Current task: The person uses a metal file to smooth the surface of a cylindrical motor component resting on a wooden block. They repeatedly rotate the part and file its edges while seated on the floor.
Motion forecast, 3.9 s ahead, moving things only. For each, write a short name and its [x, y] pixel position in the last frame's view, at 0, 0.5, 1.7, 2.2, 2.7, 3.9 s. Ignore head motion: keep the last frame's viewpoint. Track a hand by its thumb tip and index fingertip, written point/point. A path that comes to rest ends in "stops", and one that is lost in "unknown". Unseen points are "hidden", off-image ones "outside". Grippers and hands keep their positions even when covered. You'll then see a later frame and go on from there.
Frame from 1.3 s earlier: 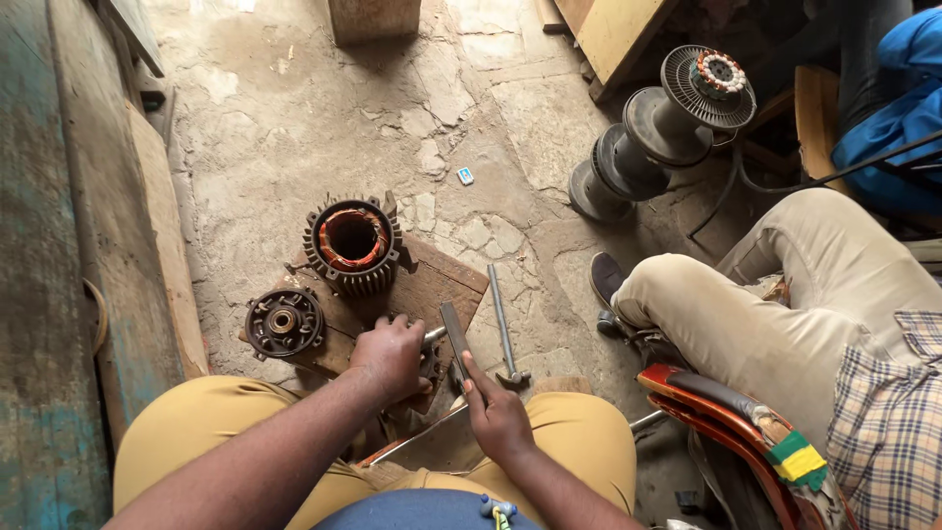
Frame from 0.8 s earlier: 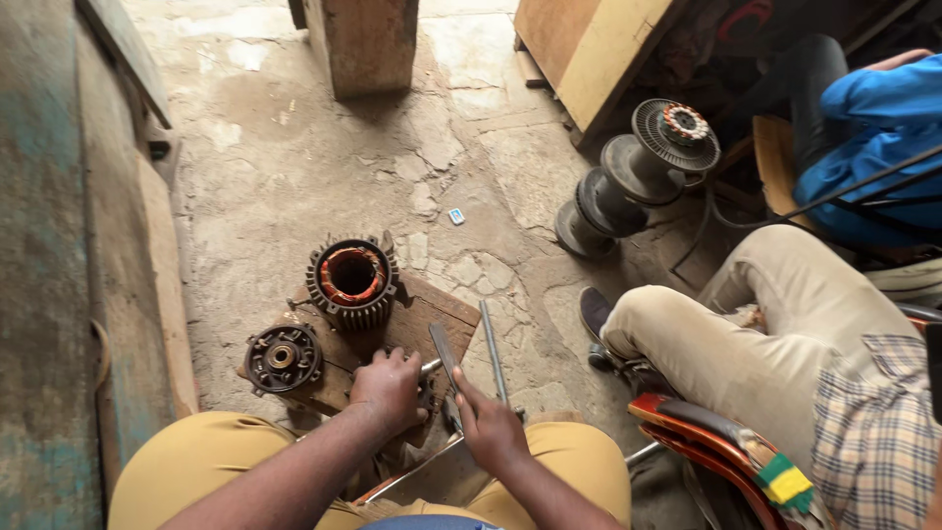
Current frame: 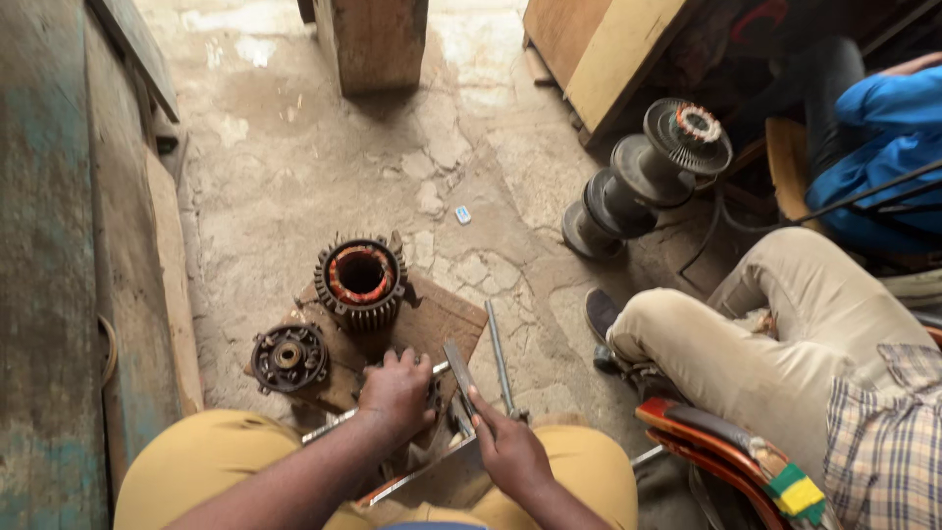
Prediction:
flat metal file: [462, 377] [450, 353] [467, 390] [463, 367] [459, 366] [469, 385]
right hand: [472, 420]/[468, 386] [458, 388]/[454, 360] [475, 427]/[472, 395] [471, 411]/[468, 379] [468, 406]/[465, 374] [479, 429]/[477, 396]

